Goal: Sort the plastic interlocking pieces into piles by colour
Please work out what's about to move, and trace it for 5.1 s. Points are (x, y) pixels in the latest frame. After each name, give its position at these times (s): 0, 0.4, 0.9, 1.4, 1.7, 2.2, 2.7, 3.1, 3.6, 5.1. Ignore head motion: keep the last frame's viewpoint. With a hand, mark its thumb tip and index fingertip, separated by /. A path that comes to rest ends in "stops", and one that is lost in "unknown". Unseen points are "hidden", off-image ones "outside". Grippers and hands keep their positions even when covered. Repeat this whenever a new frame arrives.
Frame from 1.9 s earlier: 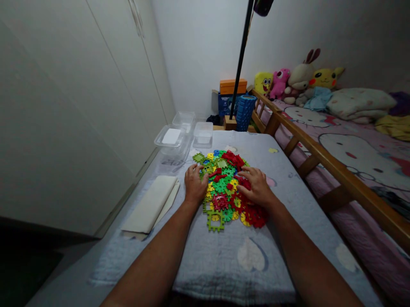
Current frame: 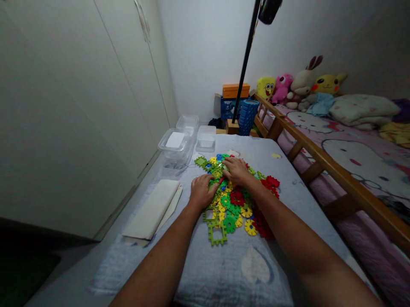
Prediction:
pile of colourful plastic interlocking pieces: (233, 198) (233, 198) (233, 197) (232, 199) (231, 197) (233, 197) (232, 196) (233, 195) (236, 192) (237, 190)
left hand: (216, 184)/(216, 180) (214, 181)/(212, 174) (215, 182)/(214, 177) (209, 181)/(210, 172) (211, 181)/(212, 175) (212, 182)/(212, 175) (213, 183)/(213, 177) (210, 181)/(213, 176) stops
right hand: (223, 171)/(221, 165) (219, 182)/(216, 176) (227, 168)/(225, 167) (215, 178)/(212, 173) (226, 185)/(224, 188) (230, 180)/(227, 175) (232, 188)/(230, 193) (233, 193)/(229, 193) (232, 220)/(226, 213) (228, 204)/(222, 200)

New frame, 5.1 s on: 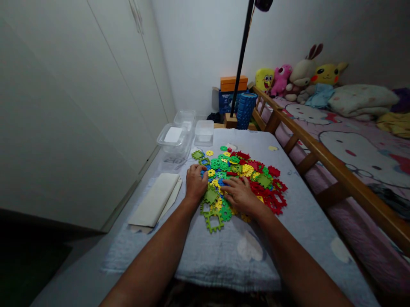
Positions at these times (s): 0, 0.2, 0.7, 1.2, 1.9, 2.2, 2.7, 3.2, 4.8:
pile of colourful plastic interlocking pieces: (234, 182) (233, 183) (235, 181) (241, 182) (241, 183) (238, 183) (236, 185) (237, 185) (234, 191)
left hand: (205, 172)/(208, 170) (211, 182)/(210, 175) (218, 210)/(218, 185) (232, 181)/(236, 170) (236, 187)/(233, 180) (219, 178)/(216, 172) (224, 177)/(219, 170) (228, 177)/(224, 165) (214, 178)/(209, 167)
right hand: (225, 194)/(220, 191) (233, 189)/(231, 187) (234, 189)/(234, 193) (260, 173)/(257, 175) (260, 175)/(258, 173) (253, 177)/(252, 171) (245, 178)/(241, 172) (240, 173)/(235, 169) unknown

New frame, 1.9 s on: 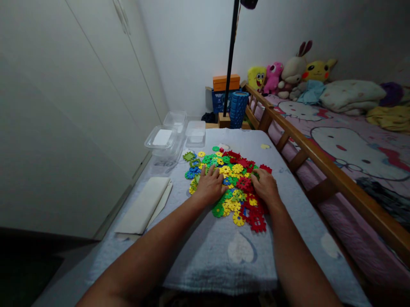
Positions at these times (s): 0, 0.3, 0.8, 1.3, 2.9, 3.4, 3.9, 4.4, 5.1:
pile of colourful plastic interlocking pieces: (233, 183) (229, 184) (228, 186) (228, 186) (226, 193) (225, 193) (228, 191) (231, 191) (227, 189)
left hand: (228, 188)/(225, 181) (209, 180)/(207, 174) (215, 179)/(211, 171) (219, 178)/(215, 167) (205, 180)/(201, 169) (198, 176)/(196, 168) (198, 174)/(197, 168) (212, 219)/(209, 186) (220, 200)/(216, 177)
right hand: (252, 175)/(250, 172) (244, 177)/(243, 170) (236, 178)/(232, 172) (231, 174)/(226, 170) unknown

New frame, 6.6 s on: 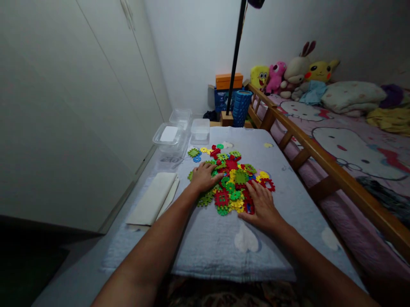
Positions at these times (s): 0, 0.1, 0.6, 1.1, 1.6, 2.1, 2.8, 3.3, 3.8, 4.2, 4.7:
pile of colourful plastic interlocking pieces: (229, 181) (228, 180) (226, 178) (224, 177) (225, 178) (226, 177) (226, 173) (228, 170) (231, 169) (232, 171) (228, 172)
left hand: (222, 174)/(217, 168) (224, 176)/(219, 169) (224, 178)/(220, 166) (225, 180)/(218, 163) (239, 195)/(239, 175) (217, 207)/(213, 175) (226, 213)/(220, 176) (226, 190)/(224, 167) (232, 167)/(228, 149) (233, 158)/(223, 144) (215, 152)/(211, 149)
right hand: (240, 212)/(245, 182) (237, 207)/(244, 179) (229, 188)/(233, 166) (230, 176)/(229, 158) (223, 162)/(226, 150) (239, 181)/(239, 164) (233, 194)/(230, 172) (231, 185)/(226, 167) (236, 162)/(232, 153) (242, 155)/(240, 153) (232, 153)/(234, 151)

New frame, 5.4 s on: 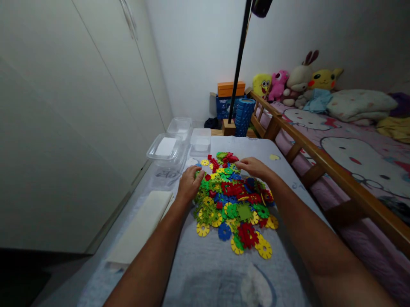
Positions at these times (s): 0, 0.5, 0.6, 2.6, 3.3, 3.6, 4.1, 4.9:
pile of colourful plastic interlocking pieces: (233, 200) (229, 201) (229, 201) (238, 206) (235, 210) (236, 210) (237, 207) (237, 204)
left hand: (203, 172)/(204, 170) (200, 174)/(200, 169) (200, 174)/(199, 169) (235, 217)/(236, 193) (221, 232)/(216, 190) (226, 215)/(226, 186) (230, 203)/(232, 177) (217, 180)/(217, 167)

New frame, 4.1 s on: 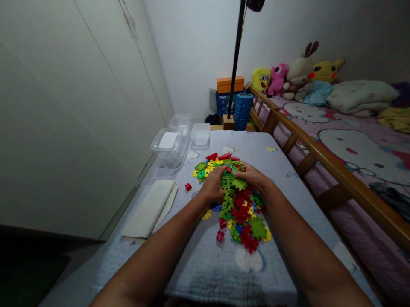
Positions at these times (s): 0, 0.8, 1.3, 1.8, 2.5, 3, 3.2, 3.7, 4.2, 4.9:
pile of colourful plastic interlocking pieces: (234, 193) (234, 191) (234, 192) (232, 194) (235, 203) (234, 202) (233, 202) (234, 198) (236, 202) (231, 200)
left hand: (228, 190)/(229, 166) (216, 170)/(215, 158) (219, 182)/(220, 162) (219, 173)/(221, 164) (227, 155)/(225, 159) (222, 175)/(222, 167) (220, 182)/(226, 178) (211, 164)/(210, 157) (233, 164)/(230, 158) (217, 225)/(212, 184)
right hand: (231, 174)/(230, 164) (237, 162)/(238, 158) (235, 160)/(232, 156) unknown

